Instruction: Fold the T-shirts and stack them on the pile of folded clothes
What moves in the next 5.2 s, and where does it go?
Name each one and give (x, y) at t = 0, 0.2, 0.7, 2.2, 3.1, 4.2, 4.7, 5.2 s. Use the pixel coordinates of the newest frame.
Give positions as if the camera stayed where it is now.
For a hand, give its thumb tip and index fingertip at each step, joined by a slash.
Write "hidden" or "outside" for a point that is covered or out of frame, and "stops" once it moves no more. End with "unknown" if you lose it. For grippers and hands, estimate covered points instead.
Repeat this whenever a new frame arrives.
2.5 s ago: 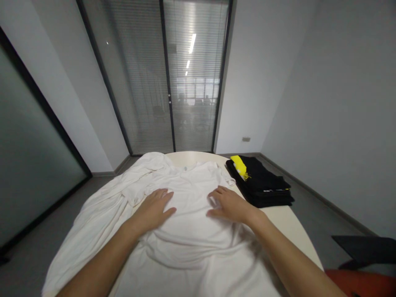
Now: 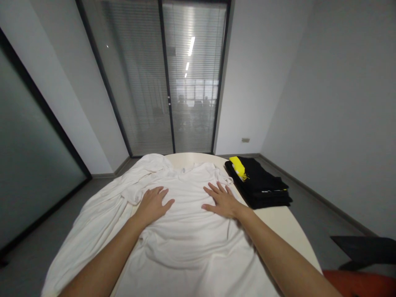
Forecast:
white T-shirt: (189, 231) (189, 231) (189, 227) (192, 230) (192, 234) (189, 220) (187, 217) (187, 215)
left hand: (172, 200)/(167, 190) (173, 202)/(168, 189) (174, 192)/(169, 180) (175, 185)/(168, 185) (176, 195)/(171, 190) (174, 189)/(168, 180) (163, 172)/(162, 172) (162, 169)/(161, 171)
right hand: (203, 206)/(205, 188) (203, 206)/(204, 187) (200, 194)/(204, 180) (202, 188)/(204, 187) (209, 192)/(208, 193) (200, 186)/(204, 177) stops

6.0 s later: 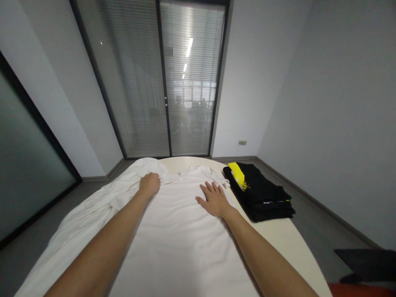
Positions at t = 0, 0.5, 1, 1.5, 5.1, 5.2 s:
white T-shirt: (182, 229) (182, 228) (181, 228) (181, 232) (181, 236) (180, 240)
left hand: (158, 178)/(157, 178) (156, 170)/(155, 170) (154, 178)/(154, 172) (138, 189)/(133, 187) (112, 182)/(101, 173) (119, 181)/(112, 169)

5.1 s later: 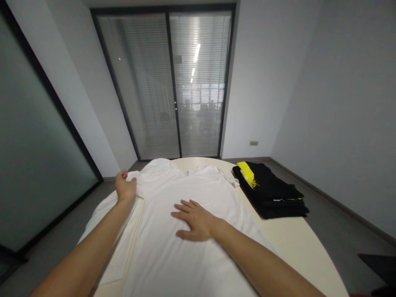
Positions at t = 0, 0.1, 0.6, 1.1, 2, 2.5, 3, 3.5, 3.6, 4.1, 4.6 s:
white T-shirt: (193, 229) (193, 229) (194, 228) (189, 227) (188, 221) (189, 220) (190, 221) (190, 224) stops
left hand: (134, 178)/(125, 170) (140, 177)/(135, 166) (166, 192)/(168, 182) (147, 195)/(149, 189) (146, 199)/(149, 190) (145, 197)/(147, 189) (142, 197)/(146, 195) (146, 195)/(147, 194) (146, 196)/(147, 194) (146, 195)/(146, 195) (142, 199)/(148, 195)

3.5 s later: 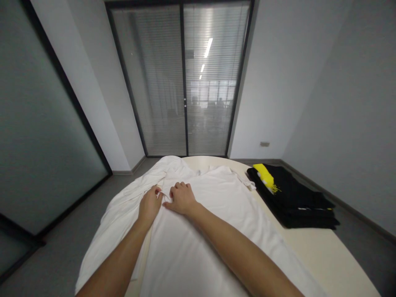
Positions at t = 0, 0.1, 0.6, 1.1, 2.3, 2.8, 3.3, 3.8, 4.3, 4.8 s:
left hand: (160, 194)/(161, 192) (159, 194)/(160, 192) (160, 193)/(160, 193) (156, 197)/(161, 194) (179, 201)/(180, 192) (179, 201)/(180, 192) (179, 201)/(180, 192) (179, 201)/(180, 192) (179, 202)/(180, 193) (180, 201)/(183, 195)
right hand: (164, 202)/(172, 197) (166, 201)/(170, 198) (168, 199)/(170, 197) (166, 208)/(164, 198) unknown

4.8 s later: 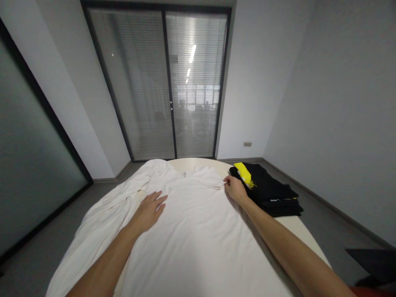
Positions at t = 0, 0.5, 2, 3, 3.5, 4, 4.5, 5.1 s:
left hand: (163, 204)/(167, 197) (161, 203)/(165, 197) (155, 197)/(155, 192) (150, 200)/(153, 192) (152, 200)/(153, 195) (152, 196)/(152, 197) (154, 196)/(155, 192) (156, 194)/(157, 191)
right hand: (228, 184)/(225, 182) (223, 190)/(216, 184) (205, 192)/(209, 181) (187, 213)/(185, 198) (182, 236)/(176, 214) outside/(151, 268) (173, 220)/(167, 211) (165, 185)/(164, 183)

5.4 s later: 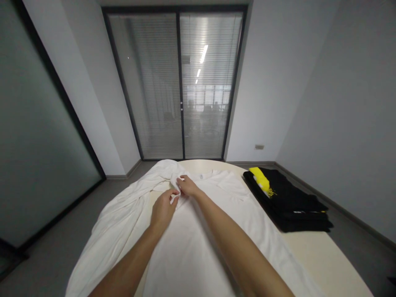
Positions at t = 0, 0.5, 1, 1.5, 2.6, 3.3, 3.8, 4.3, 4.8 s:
white T-shirt: (207, 230) (209, 231) (212, 232) (214, 231) (219, 244) (218, 241) (217, 239) (215, 241) (218, 247)
left hand: (176, 197)/(178, 194) (185, 207)/(189, 208) (185, 210)/(186, 205) (190, 212)/(193, 209) (192, 227)/(197, 228) (192, 220)/(200, 209) (197, 220)/(197, 210) (192, 224)/(191, 218) (185, 216)/(188, 218)
right hand: (177, 179)/(180, 178) (178, 195)/(180, 181) (189, 180)/(190, 173) (190, 182)/(190, 171) (204, 201)/(198, 197) (217, 199)/(223, 187) unknown

